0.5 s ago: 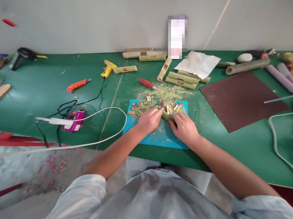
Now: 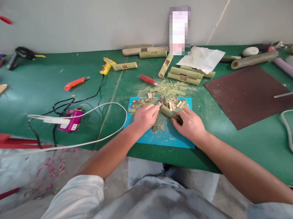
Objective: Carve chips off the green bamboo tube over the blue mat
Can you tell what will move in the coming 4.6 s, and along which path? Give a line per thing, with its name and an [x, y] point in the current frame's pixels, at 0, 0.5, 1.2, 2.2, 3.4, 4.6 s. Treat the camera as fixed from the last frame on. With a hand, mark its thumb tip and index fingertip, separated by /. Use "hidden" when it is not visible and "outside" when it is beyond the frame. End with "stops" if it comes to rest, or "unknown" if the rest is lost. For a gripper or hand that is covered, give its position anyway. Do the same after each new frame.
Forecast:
small flat scraping blade: [158, 104] [159, 103] [156, 102] [165, 109] [164, 110] [160, 106]
left hand: [162, 112]/[165, 107] [159, 107]/[162, 103] [156, 107]/[159, 102] [160, 113]/[164, 107] [163, 117]/[168, 110] [159, 111]/[163, 106]

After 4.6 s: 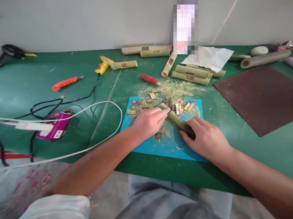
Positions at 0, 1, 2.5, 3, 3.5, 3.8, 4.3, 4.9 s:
small flat scraping blade: [165, 108] [161, 105] [180, 122] [162, 104] [162, 103] [161, 104] [166, 110] [167, 109]
left hand: [165, 115]/[169, 109] [166, 116]/[169, 110] [172, 125]/[178, 118] [166, 116]/[170, 110] [166, 115]/[169, 109] [166, 116]/[169, 109] [168, 120]/[172, 113] [171, 120]/[174, 113]

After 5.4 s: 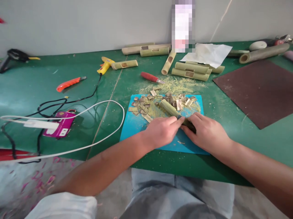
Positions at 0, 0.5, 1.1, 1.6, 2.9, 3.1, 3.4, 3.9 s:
small flat scraping blade: [180, 118] [165, 104] [178, 116] [164, 103] [166, 105] [162, 98] [165, 103] [162, 100]
left hand: [173, 117]/[177, 111] [167, 115]/[172, 108] [172, 120]/[177, 113] [165, 110]/[169, 104] [167, 112]/[171, 106] [167, 112]/[170, 106] [167, 111]/[170, 105] [165, 110]/[169, 104]

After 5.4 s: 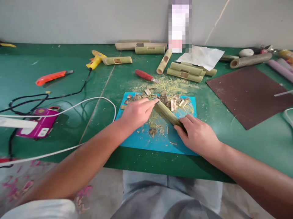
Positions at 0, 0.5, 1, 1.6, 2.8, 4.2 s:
small flat scraping blade: [156, 102] [156, 100] [157, 100] [163, 111] [155, 100] [157, 101]

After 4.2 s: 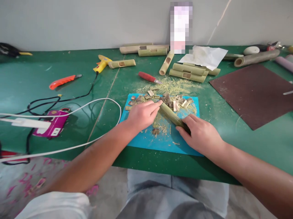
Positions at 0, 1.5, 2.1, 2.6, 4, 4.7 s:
small flat scraping blade: [159, 102] [159, 100] [164, 108] [170, 115] [160, 102] [165, 108]
left hand: [160, 109]/[164, 104] [158, 106]/[163, 100] [164, 113]/[168, 108] [166, 115]/[169, 110] stops

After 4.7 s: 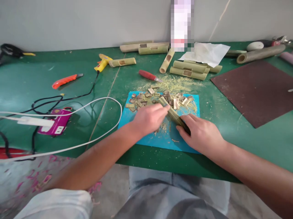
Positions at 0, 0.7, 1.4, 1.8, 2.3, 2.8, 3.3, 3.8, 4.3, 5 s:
small flat scraping blade: [166, 106] [164, 107] [163, 107] [158, 103] [161, 107] [164, 110] [157, 99] [164, 105] [166, 109] [157, 100]
left hand: [167, 113]/[170, 108] [166, 114]/[169, 108] [162, 111]/[164, 106] [160, 110]/[163, 105] [160, 110]/[163, 105] [160, 112]/[165, 107] [159, 110]/[164, 105] [161, 111]/[166, 106] [161, 111]/[166, 107] [154, 97]/[158, 100]

